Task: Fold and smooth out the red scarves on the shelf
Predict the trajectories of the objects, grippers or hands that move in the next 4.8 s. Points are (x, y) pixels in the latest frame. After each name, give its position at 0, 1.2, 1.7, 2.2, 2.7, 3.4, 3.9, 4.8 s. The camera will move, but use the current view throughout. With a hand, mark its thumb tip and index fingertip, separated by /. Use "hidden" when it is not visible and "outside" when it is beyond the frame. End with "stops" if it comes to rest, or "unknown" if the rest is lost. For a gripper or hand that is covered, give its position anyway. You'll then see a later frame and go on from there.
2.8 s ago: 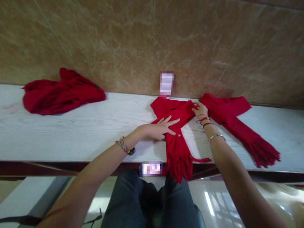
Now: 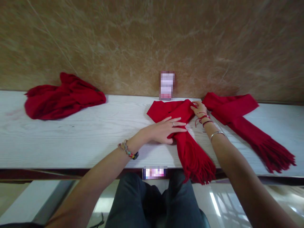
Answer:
folded red fringed scarf: (180, 128) (180, 130) (173, 128) (173, 128) (174, 125) (174, 124) (174, 126) (174, 129)
left hand: (172, 138)/(184, 129) (173, 132)/(184, 129) (159, 140)/(174, 133) (160, 124)/(161, 113) (159, 121)/(159, 118) (161, 119)/(159, 113) (159, 118)/(162, 112) (163, 122)/(165, 116)
right hand: (191, 107)/(191, 103) (192, 107)/(191, 103) (193, 106)/(192, 101) (173, 115)/(170, 115) (165, 143)/(163, 142) (157, 142)/(157, 134) (163, 135)/(158, 125) (172, 130)/(166, 117)

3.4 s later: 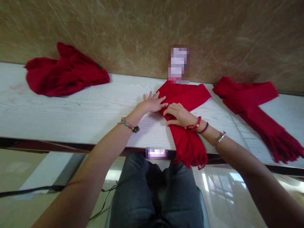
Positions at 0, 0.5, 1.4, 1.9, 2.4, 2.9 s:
folded red fringed scarf: (181, 109) (181, 111) (181, 114) (182, 113) (184, 113) (184, 115)
left hand: (167, 104)/(165, 98) (166, 102)/(169, 96) (170, 107)/(172, 101) (173, 115)/(174, 100) (172, 105)/(170, 99) (180, 119)/(180, 103)
right hand: (163, 126)/(163, 118) (170, 120)/(165, 110) (178, 115)/(173, 102) (186, 106)/(184, 99) (197, 97)/(198, 88) (190, 107)/(180, 104)

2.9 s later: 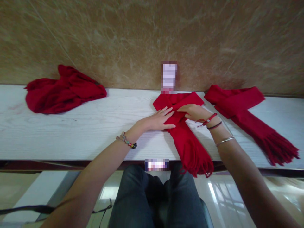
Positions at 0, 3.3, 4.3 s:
folded red fringed scarf: (180, 123) (233, 117) (240, 109)
left hand: (175, 127)/(174, 112) (211, 89)/(210, 88) (222, 103)/(219, 98)
right hand: (185, 115)/(175, 113) (247, 89)/(246, 90) (268, 124)/(259, 121)

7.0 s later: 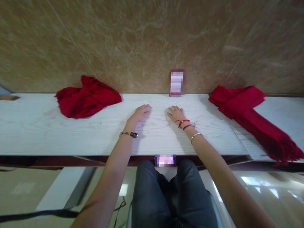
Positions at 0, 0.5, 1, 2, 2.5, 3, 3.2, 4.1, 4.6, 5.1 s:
folded red fringed scarf: (243, 113) (243, 113) (243, 113) (243, 102) (238, 102) (237, 104) (238, 105) (262, 105) (244, 107) (245, 104)
left hand: (150, 112)/(151, 108) (148, 111)/(150, 108) (190, 100)/(192, 100) (213, 96)/(211, 91) (214, 95)/(222, 88) (213, 97)/(218, 91) (213, 97)/(218, 91) (185, 112)/(186, 105) (204, 113)/(206, 104) (227, 120)/(228, 110)
right hand: (168, 113)/(168, 109) (176, 114)/(173, 111) (223, 106)/(224, 99) (224, 110)/(224, 104) unknown

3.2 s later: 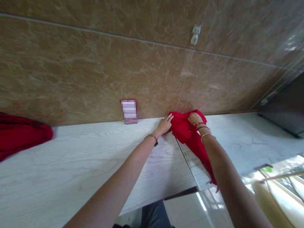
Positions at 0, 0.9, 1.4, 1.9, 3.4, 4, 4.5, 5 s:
folded red fringed scarf: (187, 132) (194, 135) (189, 133) stops
loose red fringed scarf: (24, 132) (24, 132) (24, 132) (24, 132) (24, 132) (27, 136) (68, 135) (84, 139)
crumpled red fringed scarf: outside outside outside outside outside outside outside (20, 149)
left hand: (169, 123)/(173, 116) (141, 144)/(143, 134) (159, 145)/(161, 134) (181, 148)/(181, 136) outside outside outside (4, 154)/outside
right hand: (189, 118)/(189, 119) (165, 130)/(164, 126) (189, 122)/(187, 118) (194, 122)/(190, 119) (45, 145)/(48, 135) (40, 140)/(44, 136) (95, 133)/(96, 132) unknown

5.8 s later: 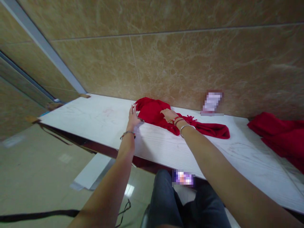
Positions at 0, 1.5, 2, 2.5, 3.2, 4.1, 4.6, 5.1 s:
loose red fringed scarf: (183, 124) (214, 121) (218, 123) (221, 125) (222, 129) stops
crumpled red fringed scarf: (147, 110) (147, 110) (168, 115) (157, 112) (142, 112) (141, 105) (139, 104) (138, 104)
left hand: (141, 117)/(134, 106) (146, 122)/(139, 113) (173, 125)/(172, 113) (164, 121)/(167, 117) (135, 109)/(128, 106) (134, 100)/(129, 97) (132, 101)/(132, 98) (130, 99)/(126, 95)
right hand: (164, 117)/(160, 115) (212, 129)/(206, 126) unknown

